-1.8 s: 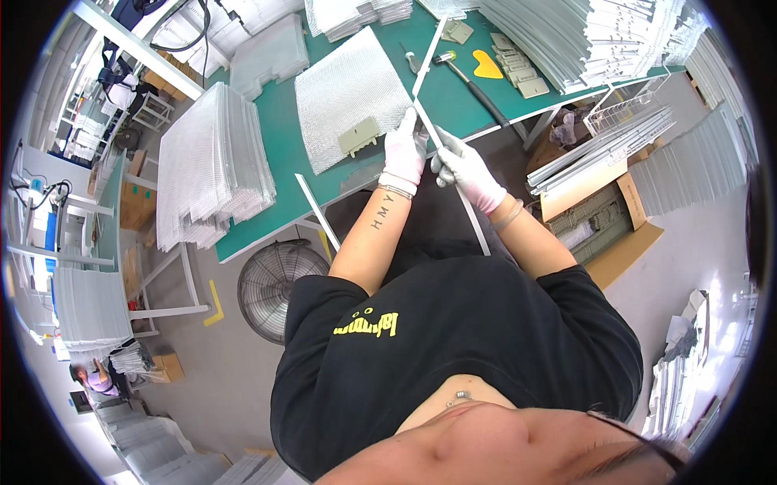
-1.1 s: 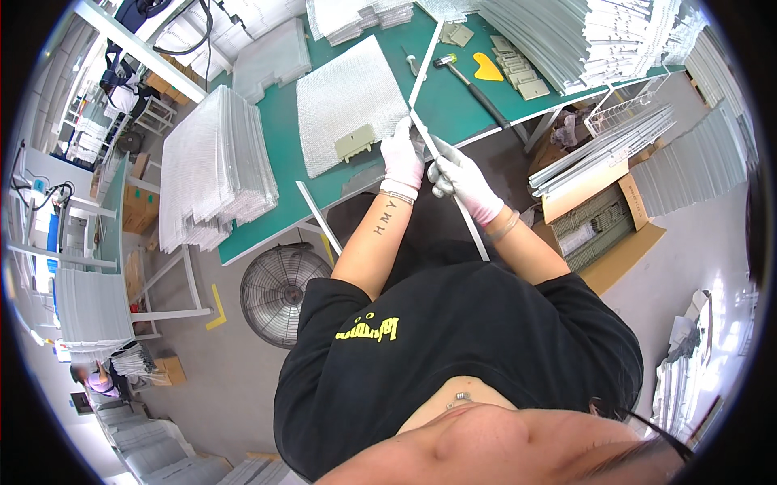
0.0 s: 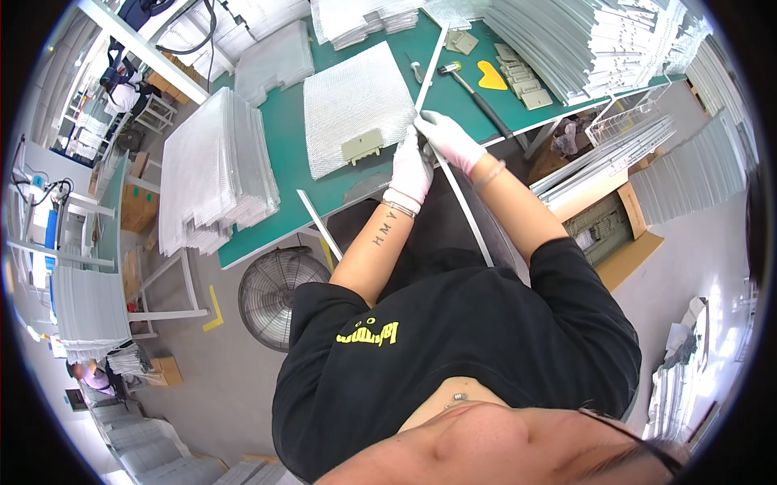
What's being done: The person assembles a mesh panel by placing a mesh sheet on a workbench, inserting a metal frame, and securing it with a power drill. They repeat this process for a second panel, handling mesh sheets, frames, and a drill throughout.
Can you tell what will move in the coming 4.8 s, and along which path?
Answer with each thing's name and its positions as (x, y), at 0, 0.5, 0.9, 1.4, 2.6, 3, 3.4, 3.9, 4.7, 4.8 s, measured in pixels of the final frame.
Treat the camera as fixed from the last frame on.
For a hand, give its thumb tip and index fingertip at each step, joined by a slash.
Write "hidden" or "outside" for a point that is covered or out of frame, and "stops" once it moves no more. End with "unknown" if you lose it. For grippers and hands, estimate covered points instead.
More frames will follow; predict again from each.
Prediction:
silver mesh sheet with latch plate: (358, 109) (357, 110) (355, 91) (286, 99) (265, 14) (283, 28) (281, 47) (305, 83) (306, 78) (305, 73)
bent metal frame strip: (444, 167) (456, 164) (465, 159) (438, 167) (400, 75) (405, 68) (393, 66) (393, 82) (391, 67) (393, 68)
left hand: (412, 127)/(425, 124) (302, 169)/(322, 156) (315, 163)/(306, 153) (252, 232)/(247, 220) (244, 119)/(230, 109) (275, 141)/(266, 132) (227, 120)/(216, 108) (263, 148)/(248, 135) (227, 131)/(218, 121) (226, 126)/(215, 116)
right hand: (416, 123)/(414, 128) (427, 122)/(430, 125) (439, 115)/(429, 107) (409, 120)/(407, 116) (381, 36)/(378, 19) (386, 71)/(379, 54) (375, 22)/(373, 11) (389, 59)/(382, 41) (380, 27)/(371, 12) (381, 22)/(372, 8)

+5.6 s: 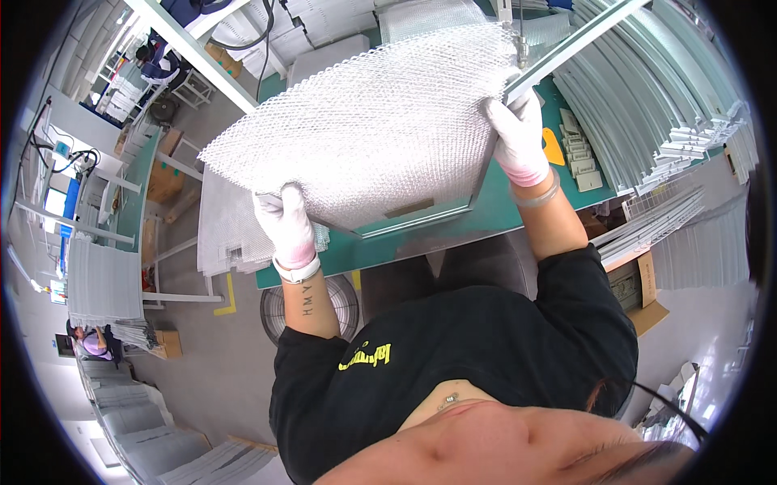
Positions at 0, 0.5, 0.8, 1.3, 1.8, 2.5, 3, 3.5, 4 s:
silver mesh sheet with latch plate: (382, 139) (384, 145) (395, 169) (386, 175) (445, 295) stops
bent metal frame strip: (488, 160) (484, 168) (480, 173) (469, 165) (502, 227) (505, 232) (513, 240) stops
left hand: (291, 184)/(273, 163) (304, 192)/(287, 175) (328, 203)/(312, 187) (282, 202)/(285, 188) (373, 264)/(392, 240) (391, 227)/(401, 214) (438, 227)/(449, 214) (438, 227)/(452, 213) (455, 212)/(468, 205)
right hand: (478, 102)/(481, 90) (482, 112)/(481, 96) (475, 140)/(475, 112) (489, 112)/(479, 100) (541, 306)/(539, 284) (540, 307)/(543, 292) (538, 308)/(541, 297) (542, 311)/(545, 296) (539, 303)/(540, 291)

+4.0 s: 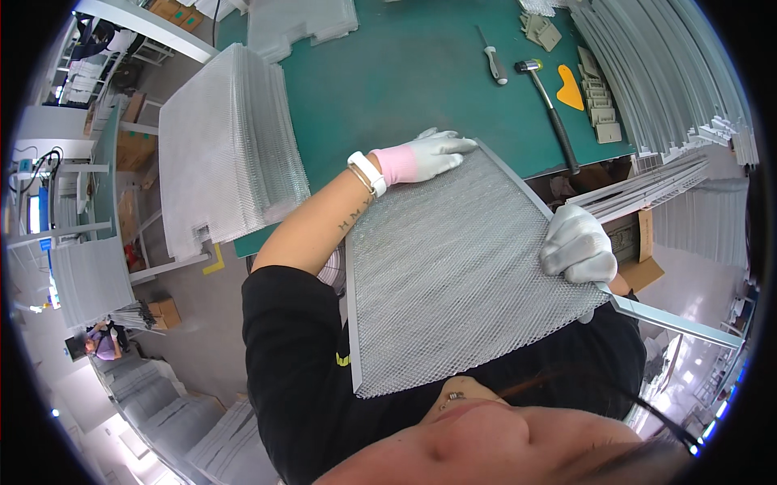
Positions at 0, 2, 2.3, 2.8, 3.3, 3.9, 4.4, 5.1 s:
silver mesh sheet with latch plate: (452, 267) (382, 141) (359, 145) (359, 142) (358, 133) (355, 141) (365, 135) (380, 139)
bent metal frame strip: (532, 196) (350, 84) (321, 87) (316, 86) (314, 70) (313, 76) (329, 67) (343, 74)
left hand: (458, 156)/(471, 145) (271, 134)/(252, 117) (272, 133)/(221, 132) (266, 124)/(185, 143) (246, 126)/(212, 123) (254, 126)/(208, 126) (250, 131)/(209, 132) (246, 144)/(214, 143)
right hand: (565, 289)/(568, 275) (514, 74)/(442, 44) (436, 85)/(345, 61) (437, 74)/(338, 64) (422, 58)/(331, 49) (425, 65)/(333, 55) (467, 51)/(404, 15) (495, 55)/(442, 22)

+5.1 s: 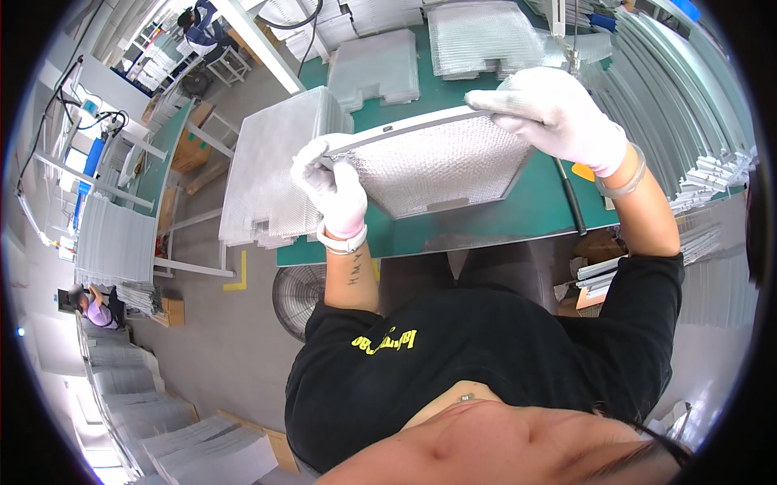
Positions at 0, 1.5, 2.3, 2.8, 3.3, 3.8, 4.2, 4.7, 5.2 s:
silver mesh sheet with latch plate: (431, 167) (432, 141) (418, 152) (432, 134) (426, 133) (414, 143) (428, 140) (433, 135) (432, 134)
bent metal frame strip: (415, 121) (441, 109) (425, 129) (443, 101) (436, 100) (383, 101) (402, 92) (441, 105) (441, 101)
black-handled mallet: (567, 184) (632, 145) (569, 182) stops
power drill with gray screw feeder: (563, 18) hidden (546, 41) (520, 43) (496, 39) (487, 45) (494, 42) (523, 37) (503, 29)
left hand: (334, 156)/(316, 144) (543, 137)/(532, 89) (548, 152)/(536, 141) (546, 129)/(544, 120) (543, 132)/(542, 121) (542, 136)/(539, 130) (539, 135)/(538, 126) (536, 136)/(536, 129) (536, 133)/(541, 119)
right hand: (509, 120)/(477, 96) (638, 192)/(639, 143) outside outside outside outside outside unknown

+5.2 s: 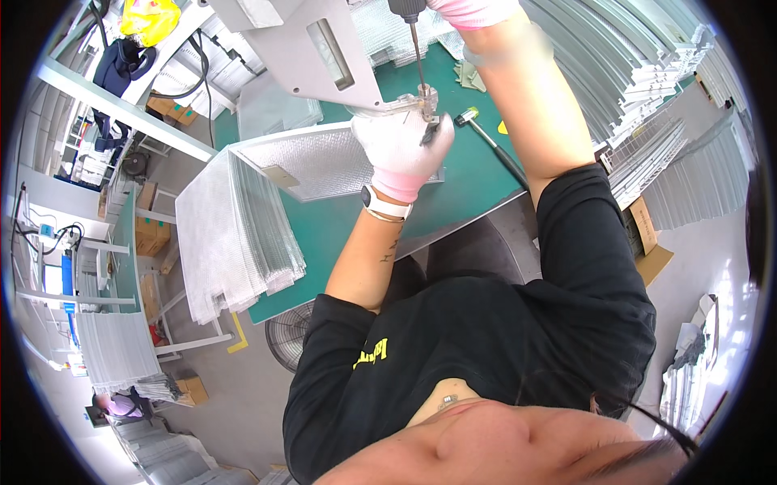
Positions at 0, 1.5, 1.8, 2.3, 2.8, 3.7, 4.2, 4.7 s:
silver mesh sheet with latch plate: (325, 164) (319, 186) (323, 173) (377, 228) (439, 258) (474, 270) (379, 285) (466, 268)
bent metal frame strip: (322, 127) (319, 193) (318, 142) (419, 191) (430, 210) (469, 251) (366, 268) (459, 244)
power drill with gray screw feeder: (334, 36) (327, 79) (355, 58) (384, 92) (362, 130) (333, 188) (451, 187) (368, 173)
left hand: (435, 117)/(432, 102) (444, 118)/(437, 112) (442, 133)/(434, 128) (395, 318)/(394, 312) (405, 229)/(391, 225) (442, 266)/(434, 250) (456, 265)/(451, 237) (442, 256)/(432, 232)
right hand: outside outside outside outside outside (434, 119)/(398, 113) (477, 145)/(436, 110) (427, 30)/(389, 44)

